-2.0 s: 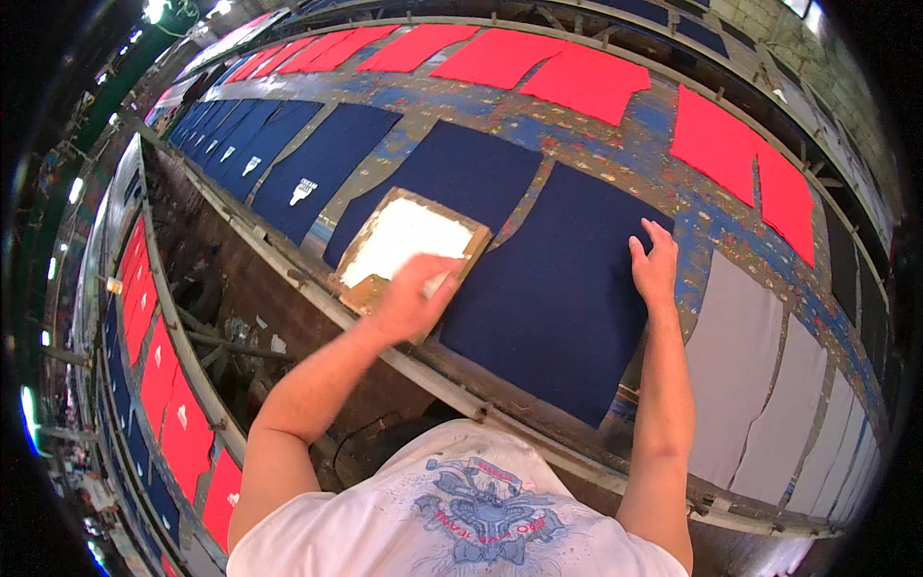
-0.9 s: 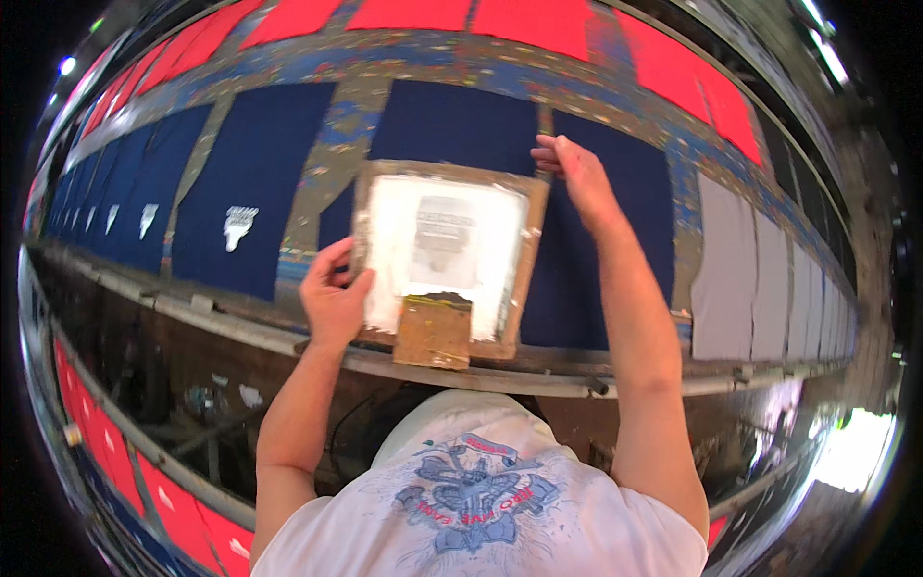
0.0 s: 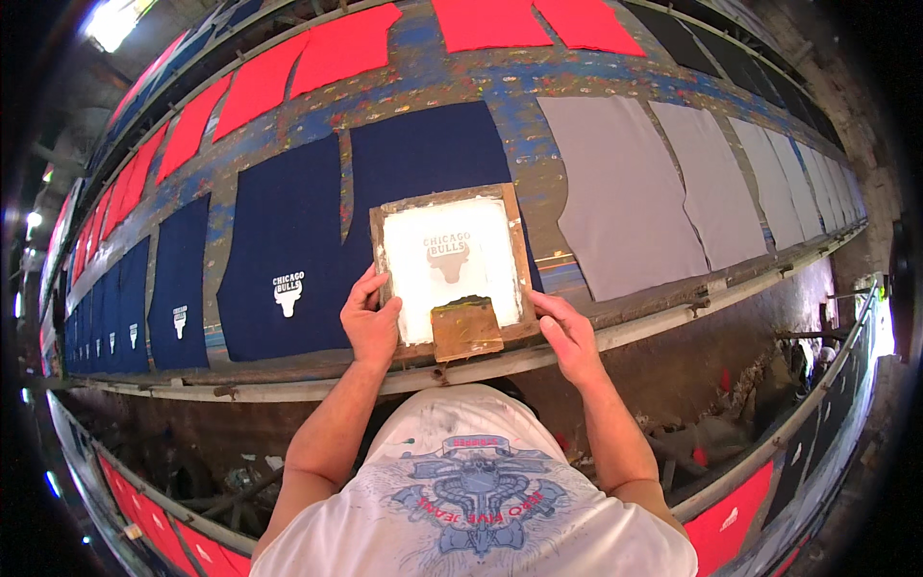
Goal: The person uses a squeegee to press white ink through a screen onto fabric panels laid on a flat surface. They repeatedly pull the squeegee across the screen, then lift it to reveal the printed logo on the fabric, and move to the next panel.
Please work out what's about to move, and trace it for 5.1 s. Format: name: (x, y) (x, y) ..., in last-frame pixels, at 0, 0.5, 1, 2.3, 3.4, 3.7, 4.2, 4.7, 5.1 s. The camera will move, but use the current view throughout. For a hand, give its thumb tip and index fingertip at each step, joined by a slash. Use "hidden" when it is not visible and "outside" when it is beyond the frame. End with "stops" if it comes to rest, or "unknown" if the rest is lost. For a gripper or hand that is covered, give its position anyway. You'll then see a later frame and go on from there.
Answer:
small wooden squeegee: (466, 327) (466, 327) (472, 296) (443, 242) (468, 326) stops
left hand: (396, 298)/(384, 274) (397, 297)/(387, 278) (409, 292)/(399, 261) (400, 289)/(397, 277) (410, 286)/(398, 262) (566, 289)/(565, 244) (615, 227)/(606, 188) (598, 158)/(586, 128) (590, 139)/(581, 115)
right hand: (538, 320)/(531, 294) (527, 324)/(528, 292) (495, 317)/(469, 301) (470, 246)/(445, 237) (539, 319)/(532, 290) (630, 234)/(625, 210) (613, 169)/(610, 141) (610, 118)/(611, 101) (610, 113)/(612, 106)

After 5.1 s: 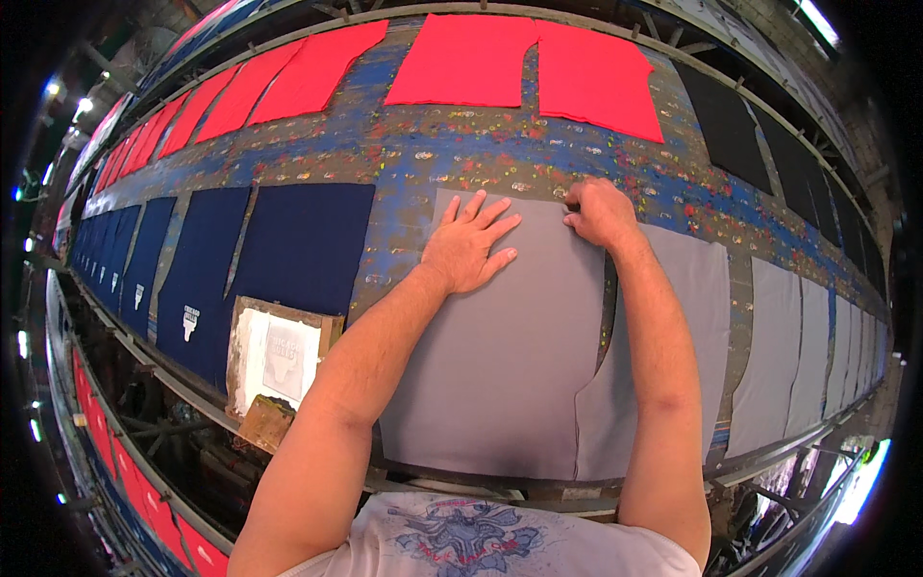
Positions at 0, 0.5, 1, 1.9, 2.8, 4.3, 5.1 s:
wooden printing screen frame: (281, 361) (281, 361) (281, 361) (281, 361) (281, 361) (339, 352) (501, 409)
gray fabric panel: (500, 339) (496, 340) (498, 337) (503, 290) stops
left hand: (511, 254)/(515, 217) (489, 222)/(496, 193) (461, 209)/(458, 206) (515, 243)/(492, 194) (307, 395)/(304, 381) (290, 352)/(277, 322) (431, 406)/(425, 385)
right hand: (568, 219)/(576, 209) (571, 252)/(567, 235) (594, 218)/(597, 203) (556, 235)/(579, 200) (422, 260)/(421, 225) (413, 449)/(422, 408) (591, 490)/(572, 453)

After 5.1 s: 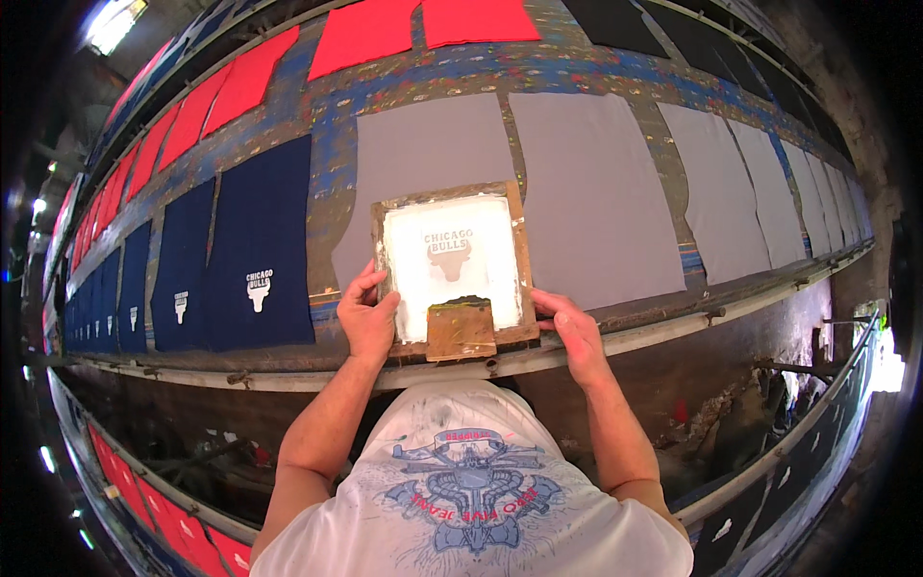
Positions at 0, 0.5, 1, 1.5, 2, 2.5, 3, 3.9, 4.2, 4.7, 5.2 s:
wooden printing screen frame: (453, 268) (458, 270) (463, 263) (464, 263) (466, 269) (462, 263) (464, 272) (457, 262) (466, 241) (592, 245) (607, 250)
small wooden squeegee: (460, 329) (461, 327) (472, 301) (478, 294) (449, 224) (449, 321) (475, 333) stops
left hand: (395, 295)/(383, 273) (401, 293)/(392, 270) (421, 291)/(405, 260) (420, 288)/(408, 262) (405, 288)/(400, 264) (398, 289)/(394, 266) (404, 299)/(394, 268) (396, 295)/(381, 274) (405, 278)/(387, 255) (529, 272)/(517, 253) (545, 272)/(536, 254)
right hand: (560, 311)/(533, 292) (503, 356)/(479, 336) (505, 315)/(476, 295) (513, 312)/(474, 290) (476, 233)/(448, 218) (473, 333)/(452, 315) (457, 258)/(450, 225) (515, 164)/(513, 142) (575, 291)/(574, 254) (660, 309)/(661, 271) (664, 310)/(667, 274)

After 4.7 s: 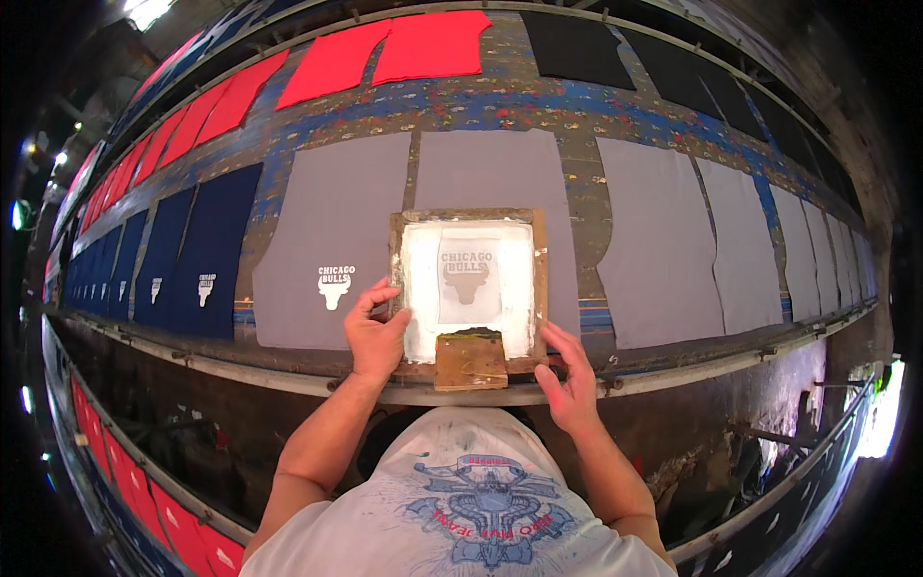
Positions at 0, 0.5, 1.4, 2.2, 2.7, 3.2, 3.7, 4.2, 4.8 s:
wooden printing screen frame: (469, 291) (493, 298) (499, 294) (515, 300) (511, 296) (503, 296) (494, 293) (508, 290) (508, 290)
small wooden squeegee: (470, 359) (470, 359) (492, 351) (518, 311) (506, 251) (488, 351) (509, 357) stops
left hand: (406, 310)/(395, 290) (431, 312)/(423, 294) (443, 312)/(434, 284) (466, 317)/(456, 291) (460, 305)/(451, 289) (446, 304)/(441, 288) (443, 304)/(437, 286) (539, 277)/(541, 243) (582, 171)/(570, 151)
right hand: (534, 370)/(543, 328) (547, 370)/(560, 332) (519, 382)/(509, 354) (541, 339)/(509, 313) (531, 264)/(504, 245) (506, 370)/(493, 347) (542, 374)/(538, 342) (685, 282)/(684, 265) (677, 175)/(679, 167)

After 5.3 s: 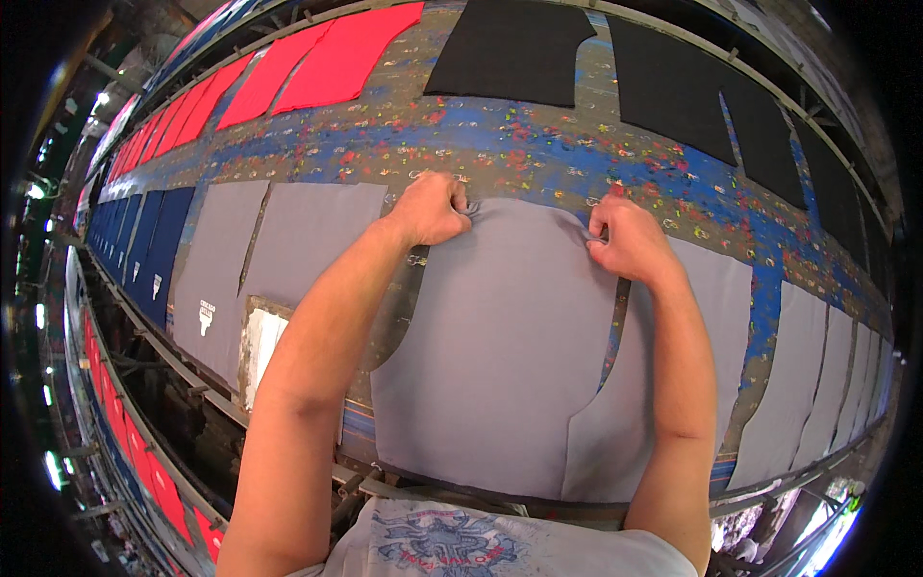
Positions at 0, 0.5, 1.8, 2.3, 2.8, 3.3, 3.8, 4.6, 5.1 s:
wooden printing screen frame: (281, 364) (281, 364) (281, 364) (281, 364) (307, 366) (297, 366) (294, 372) (325, 368) (351, 359)
gray fabric panel: (502, 343) (502, 342) (358, 252) stops
left hand: (463, 226)/(458, 204) (470, 216)/(464, 208) (506, 253)/(469, 198) (351, 381)/(346, 357) (276, 350)/(263, 320) (269, 359)/(258, 325) (284, 348)/(274, 318) (314, 342)/(311, 329) (322, 344)/(320, 322)
right hand: (593, 242)/(599, 232) (599, 237)/(604, 231) (554, 256)/(588, 210) (537, 240)/(561, 201) (319, 262)/(344, 260) (347, 233)/(369, 237) (349, 444)/(358, 418) (355, 435)/(371, 409) (347, 430)/(343, 412)

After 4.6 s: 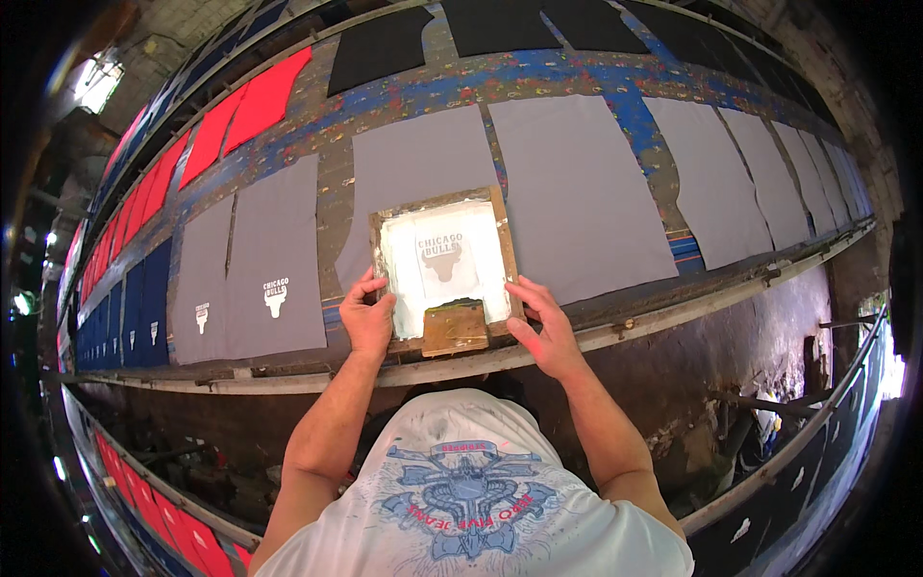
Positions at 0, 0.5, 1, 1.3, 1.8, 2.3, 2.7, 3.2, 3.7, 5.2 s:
wooden printing screen frame: (443, 270) (456, 270) (454, 268) (455, 267) (457, 266) (460, 268) (456, 267) (453, 269) (466, 269) (598, 241)
small wooden squeegee: (454, 327) (454, 327) (469, 302) (492, 312) (468, 230) (474, 296) (466, 330) (521, 344) stops
left hand: (392, 295)/(386, 281) (402, 293)/(393, 270) (412, 289)/(407, 272) (410, 289)/(411, 275) (403, 289)/(404, 277) (402, 295)/(399, 279) (397, 293)/(395, 276) (404, 299)/(395, 278) (406, 306)/(396, 297) (536, 271)/(529, 262)
right hand: (507, 324)/(510, 284) (488, 339)/(483, 303) (500, 311)/(470, 294) (507, 333)/(471, 312) (475, 240)/(447, 230) (468, 299)/(447, 286) (473, 347)/(453, 325) (432, 198)/(440, 186) (435, 161)/(456, 178) (668, 291)/(661, 261)

